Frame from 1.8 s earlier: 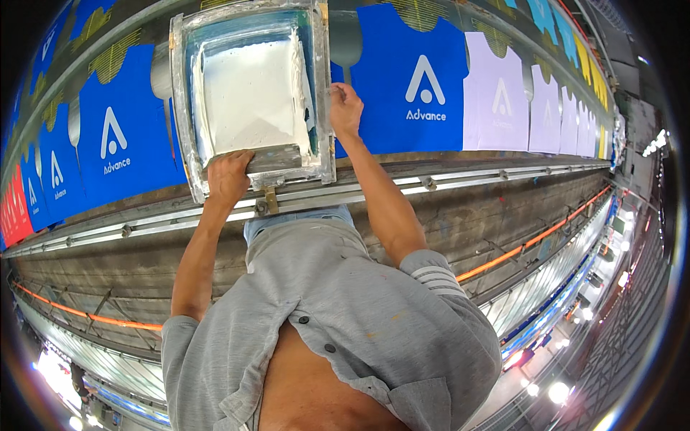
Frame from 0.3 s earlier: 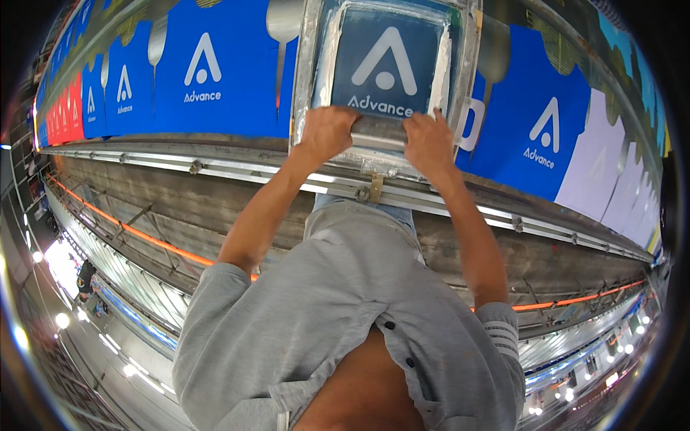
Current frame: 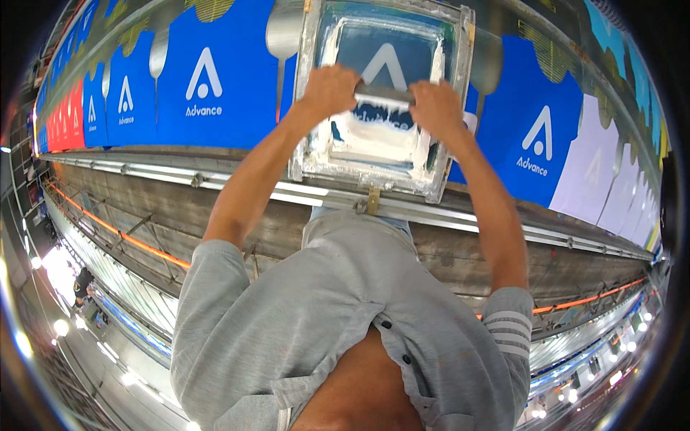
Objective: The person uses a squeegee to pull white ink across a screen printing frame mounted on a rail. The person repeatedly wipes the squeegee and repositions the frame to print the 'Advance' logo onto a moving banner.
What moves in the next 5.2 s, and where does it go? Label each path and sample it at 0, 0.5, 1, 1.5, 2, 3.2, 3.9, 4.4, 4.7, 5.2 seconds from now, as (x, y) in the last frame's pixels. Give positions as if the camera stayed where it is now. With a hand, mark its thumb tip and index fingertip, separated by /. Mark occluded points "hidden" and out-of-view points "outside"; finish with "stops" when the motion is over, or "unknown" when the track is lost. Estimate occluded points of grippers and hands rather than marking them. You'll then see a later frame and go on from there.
metal screen printing frame: (382, 95) (382, 95) (382, 95) (382, 95) (385, 96) (222, 80) (208, 85) (221, 88) stops
squeegee: (382, 95) (386, 70) (374, 146) (382, 136) (400, 43) (218, 140) (218, 123) (225, 29) (218, 88) (219, 74)
left hand: (346, 92)/(356, 85) (351, 70)/(363, 62) (358, 152)/(368, 138) (362, 131)/(367, 123) (382, 42)/(386, 36) (207, 145)/(212, 142) (204, 126)/(207, 124) (200, 39)/(211, 31) (196, 93)/(206, 86) (194, 80)/(204, 72)
right hand: (418, 104)/(413, 97) (418, 79)/(416, 72) (393, 161)/(403, 132) (460, 113)/(469, 108) (463, 118)/(469, 114) (300, 84)/(304, 84) (241, 85)/(251, 77) (247, 31)/(250, 22) (240, 88)/(240, 82) (240, 77)/(243, 67)

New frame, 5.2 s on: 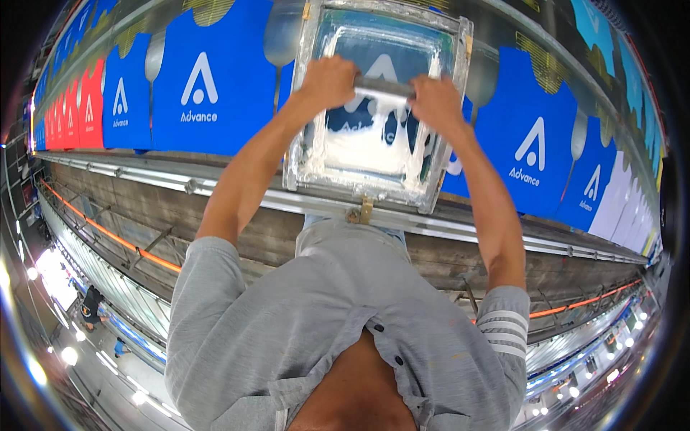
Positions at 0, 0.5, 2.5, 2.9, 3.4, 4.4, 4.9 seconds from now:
metal screen printing frame: (376, 103) (376, 103) (376, 103) (378, 108) (370, 106) (207, 96) (199, 96)
squeegee: (382, 87) (381, 88) (366, 138) (389, 24) (360, 182) (209, 147) (210, 99)
left hand: (344, 84)/(354, 78) (346, 86)/(358, 80) (345, 140)/(352, 129) (370, 23)/(379, 15) (346, 188)/(359, 172) (193, 149)/(203, 141) (194, 103)/(203, 95)
right hand: (412, 101)/(412, 89) (416, 98)/(411, 89) (453, 128)/(459, 124) (455, 128)/(460, 125) (463, 112)/(468, 111) (271, 89)/(280, 86) (224, 99)/(230, 96)

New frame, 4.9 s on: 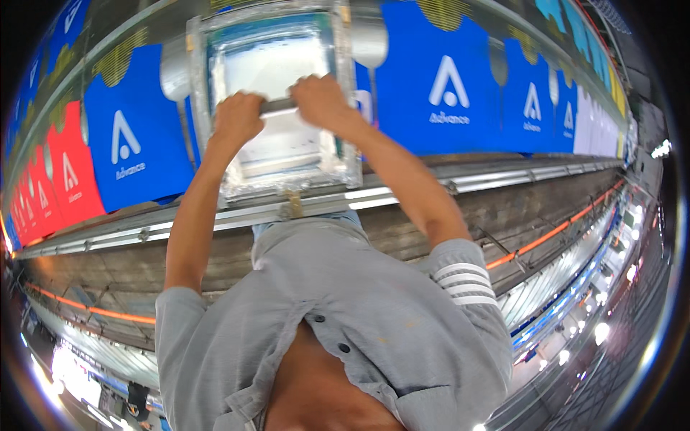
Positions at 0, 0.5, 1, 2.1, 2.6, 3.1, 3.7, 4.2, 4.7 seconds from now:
metal screen printing frame: (276, 97) (276, 97) (276, 97) (276, 97) (276, 97) (276, 97) (279, 104) (274, 105) (169, 123)
squeegee: (276, 107) (276, 65) (281, 124) (273, 50) (280, 135) (287, 170) (270, 32) (280, 170) (180, 189)
left hand: (254, 115)/(263, 105) (241, 75)/(253, 64) (245, 133)/(255, 122) (237, 57)/(248, 45) (250, 144)/(261, 132) (264, 180)/(272, 164) (243, 38)/(246, 32) (267, 177)/(275, 161) (168, 198)/(173, 182)
right hand: (300, 104)/(303, 102) (310, 61)/(304, 57) (311, 123)/(309, 114) (308, 47)/(303, 40) (314, 129)/(310, 127) (340, 119)/(357, 99) (358, 101)/(367, 95) (360, 85)/(368, 81) (240, 101)/(243, 97)

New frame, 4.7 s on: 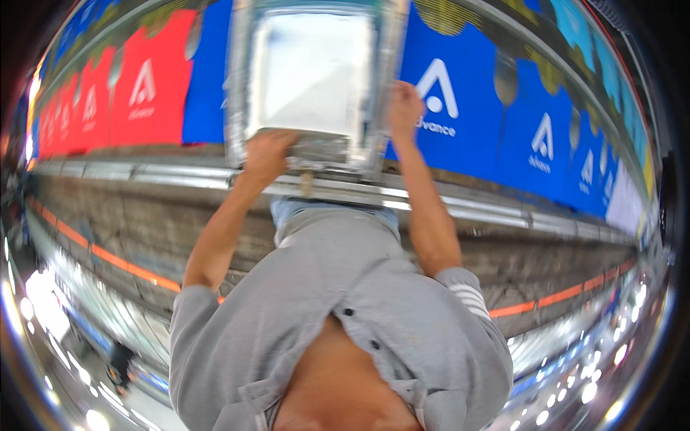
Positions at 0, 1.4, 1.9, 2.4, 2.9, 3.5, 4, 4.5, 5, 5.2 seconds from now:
metal screen printing frame: (315, 75) (276, 77) (276, 77) (276, 77) (276, 77) (276, 77) (282, 82) (277, 78) (201, 80) (164, 86)
squeegee: (302, 147) (292, 14) (271, 116) (286, 28) (261, 108) (269, 136) (286, 36) (266, 120) (194, 137) (161, 135)
left hand: (282, 151)/(296, 137) (261, 19)/(269, 14) (244, 119)/(256, 111) (257, 28)/(264, 25) (235, 107)/(249, 99) (243, 140)/(254, 130) (259, 41)/(268, 34) (254, 126)/(264, 111) (184, 141)/(191, 131) (148, 141)/(156, 129)
right hand: (398, 88)/(398, 85) (319, 18)/(316, 10) (297, 120)/(295, 115) (313, 33)/(313, 26) (291, 112)/(289, 110) (332, 90)/(357, 78) (352, 92)/(362, 91) (356, 79)/(368, 79) (266, 70)/(274, 66) (214, 75)/(223, 73)

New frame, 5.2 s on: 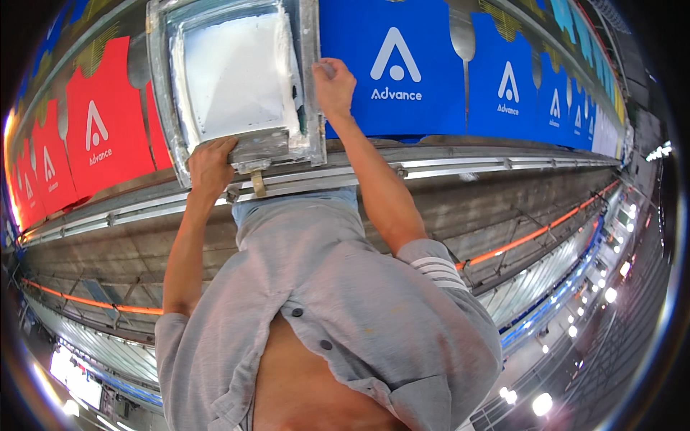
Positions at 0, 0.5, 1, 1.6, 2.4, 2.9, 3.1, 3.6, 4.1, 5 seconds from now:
metal screen printing frame: (237, 81) (237, 87) (229, 82) (229, 82) (229, 82) (229, 82) (229, 82) (229, 82) (228, 77) (251, 91)
squeegee: (246, 147) (246, 143) (239, 83) (238, 67) (238, 16) (241, 136) (235, 131) (251, 122) (233, 8) (282, 130)
left hand: (225, 158)/(236, 140) (223, 152)/(232, 140) (222, 93)/(228, 86) (205, 77)/(217, 69) (204, 26)/(210, 18) (214, 147)/(222, 132) (223, 143)/(229, 124) (227, 132)/(233, 121) (216, 13)/(223, 4) (279, 156)/(272, 131)
right hand: (319, 64)/(323, 62) (323, 63)/(322, 61) (267, 76)/(265, 72) (269, 61)/(264, 58) (269, 15)/(262, 9) (273, 131)/(268, 127) (252, 142)/(251, 110) (317, 74)/(336, 64) (319, 75)/(331, 66) (394, 72)/(396, 69)

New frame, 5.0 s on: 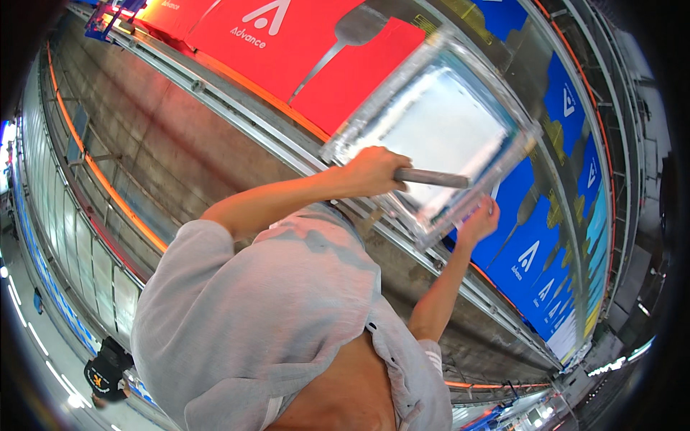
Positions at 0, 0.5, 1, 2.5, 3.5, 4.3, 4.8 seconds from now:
metal screen printing frame: (433, 138) (473, 257) (440, 328) (425, 323) (411, 352) (380, 186) (140, 155)
squeegee: (416, 176) (459, 225) (446, 320) (433, 320) (420, 355) (236, 179) (112, 224)
left hand: (400, 189)/(407, 170) (457, 230)/(464, 204) (430, 328)/(434, 322) (416, 324)/(432, 302) (410, 362)/(434, 338) (241, 208)/(252, 179) (106, 234)/(114, 219)
right hand: (485, 198)/(485, 197) (461, 344)/(458, 344) (401, 386)/(396, 384) (390, 386)/(382, 385) (379, 384)/(373, 382) (445, 266)/(447, 257) (194, 167)/(211, 147)

